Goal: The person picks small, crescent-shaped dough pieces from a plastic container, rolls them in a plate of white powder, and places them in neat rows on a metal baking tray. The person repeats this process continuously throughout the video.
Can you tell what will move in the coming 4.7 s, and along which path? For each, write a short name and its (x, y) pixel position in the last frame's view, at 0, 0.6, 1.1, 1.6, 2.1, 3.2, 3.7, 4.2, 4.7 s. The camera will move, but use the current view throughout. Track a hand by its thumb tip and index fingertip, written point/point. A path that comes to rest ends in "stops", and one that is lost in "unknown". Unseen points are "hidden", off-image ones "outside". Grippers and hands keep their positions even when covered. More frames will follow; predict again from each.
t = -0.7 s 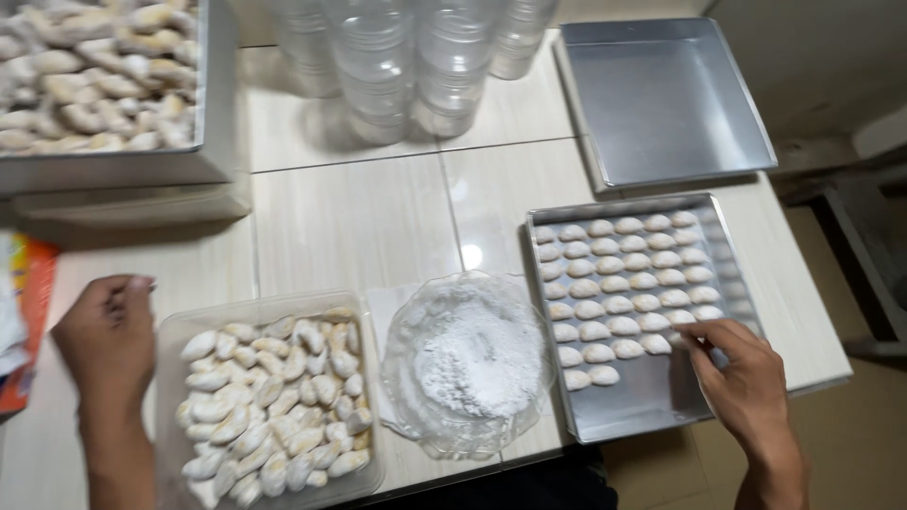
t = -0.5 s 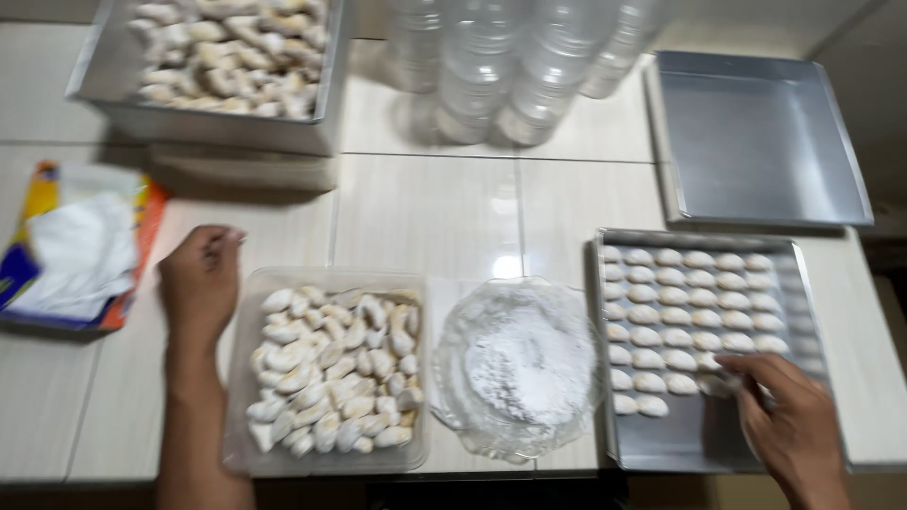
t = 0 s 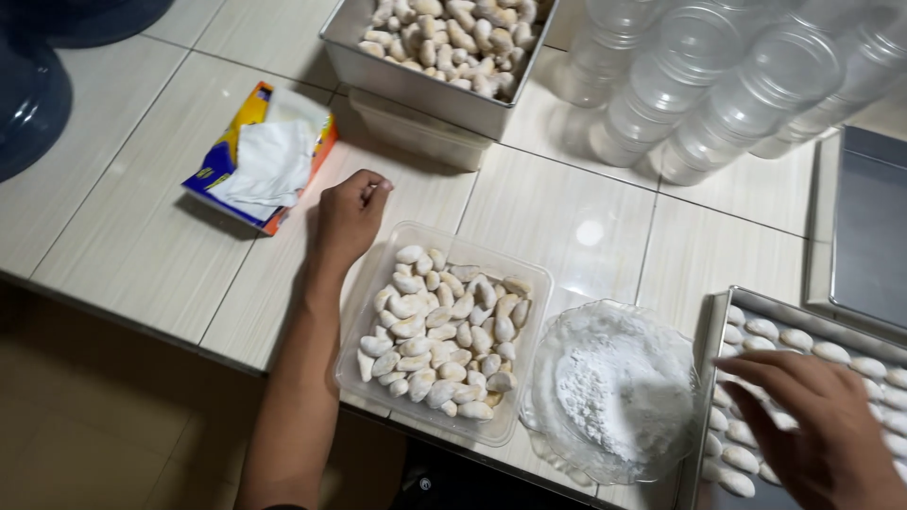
right hand: (723, 392)/(713, 369) (500, 304)/(497, 311) (499, 297)/(502, 312) (501, 299)/(503, 310) (488, 304)/(490, 304) (642, 450)/(633, 435) (631, 442)/(625, 429) (630, 433)/(632, 424) (626, 436)/(628, 423)

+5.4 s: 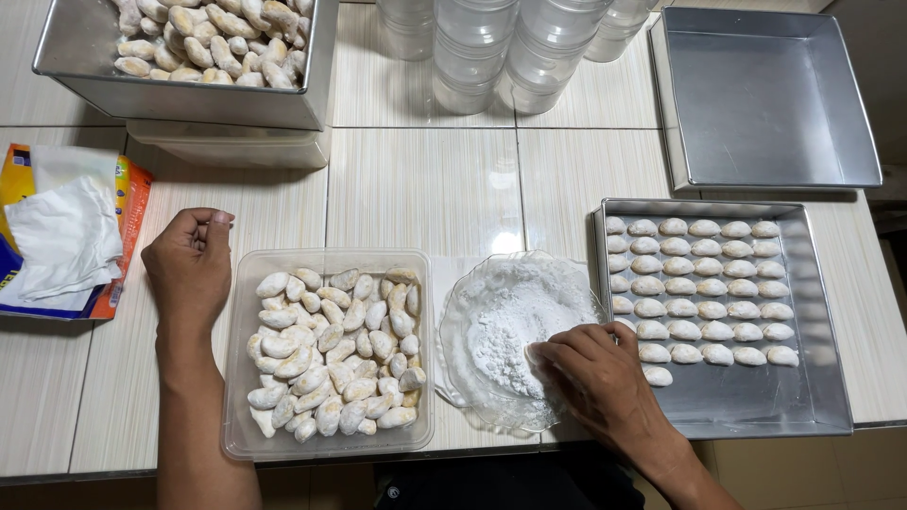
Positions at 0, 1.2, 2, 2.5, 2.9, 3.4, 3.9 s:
right hand: (541, 364)/(540, 353) (538, 363)/(538, 352) (552, 351)/(549, 334) (568, 371)/(534, 350) (563, 360)/(532, 344) (568, 360)/(531, 350) (560, 348)/(543, 340)

